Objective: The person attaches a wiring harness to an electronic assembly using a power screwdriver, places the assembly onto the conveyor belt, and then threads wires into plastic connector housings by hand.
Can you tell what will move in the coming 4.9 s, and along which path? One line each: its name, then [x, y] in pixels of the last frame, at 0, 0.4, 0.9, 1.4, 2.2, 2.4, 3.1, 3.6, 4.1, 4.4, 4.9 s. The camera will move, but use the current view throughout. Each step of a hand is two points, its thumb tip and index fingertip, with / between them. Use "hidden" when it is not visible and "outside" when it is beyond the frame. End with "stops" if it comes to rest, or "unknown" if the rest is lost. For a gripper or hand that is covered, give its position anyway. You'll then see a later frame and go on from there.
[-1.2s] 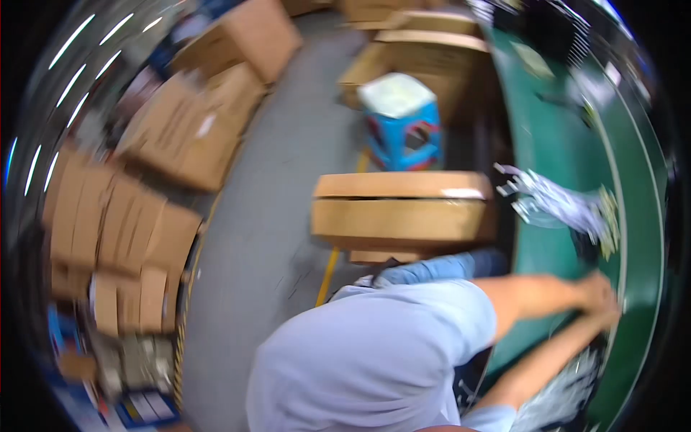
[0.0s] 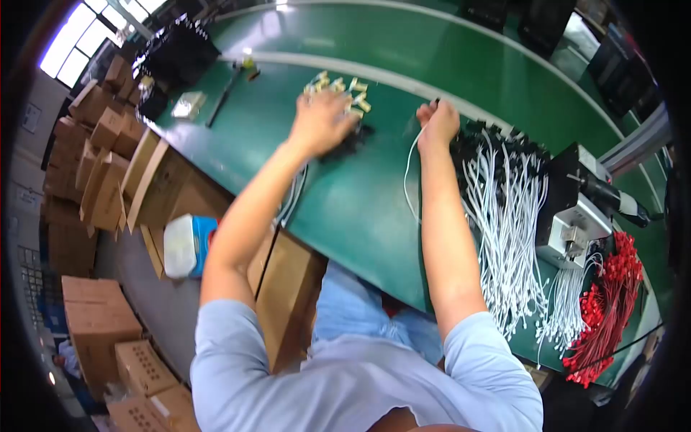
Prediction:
bundle of white wires with yellow tags: [322, 114] [315, 135] [311, 135] [310, 133] [312, 130] [317, 127] [320, 129] [318, 123] [320, 121] [319, 117] [308, 146]
left hand: [349, 121]/[348, 105] [306, 173]/[314, 156] [289, 165]/[297, 145] [293, 170]/[301, 156] [296, 164]/[297, 159] [303, 159]/[302, 151] [308, 150]/[309, 130] [299, 143]/[315, 136] [316, 140]/[329, 127] [323, 134]/[325, 122] [365, 165]/[369, 148]

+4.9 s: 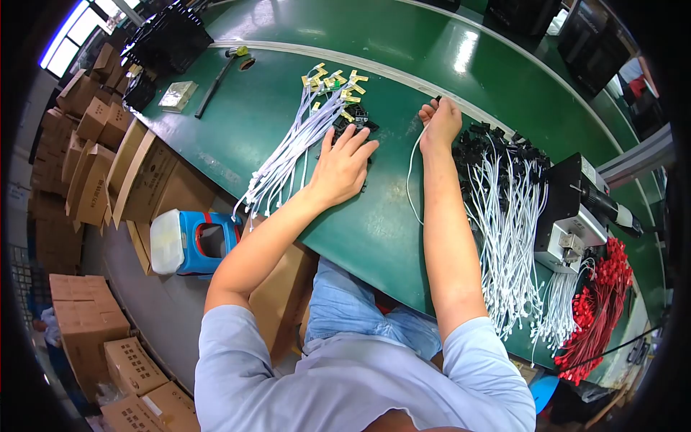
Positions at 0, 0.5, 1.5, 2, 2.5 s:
white wire with black connector: [411, 159] [417, 172] [443, 156] hidden hidden
left hand: [368, 165]/[373, 147] [380, 148]/[380, 127] [334, 206]/[319, 182] [331, 257]/[318, 243] [346, 245]/[338, 233]
right hand: [444, 98]/[442, 96] [443, 99]/[437, 100] [447, 87]/[443, 91] [419, 81]/[420, 78] [476, 97]/[475, 84]

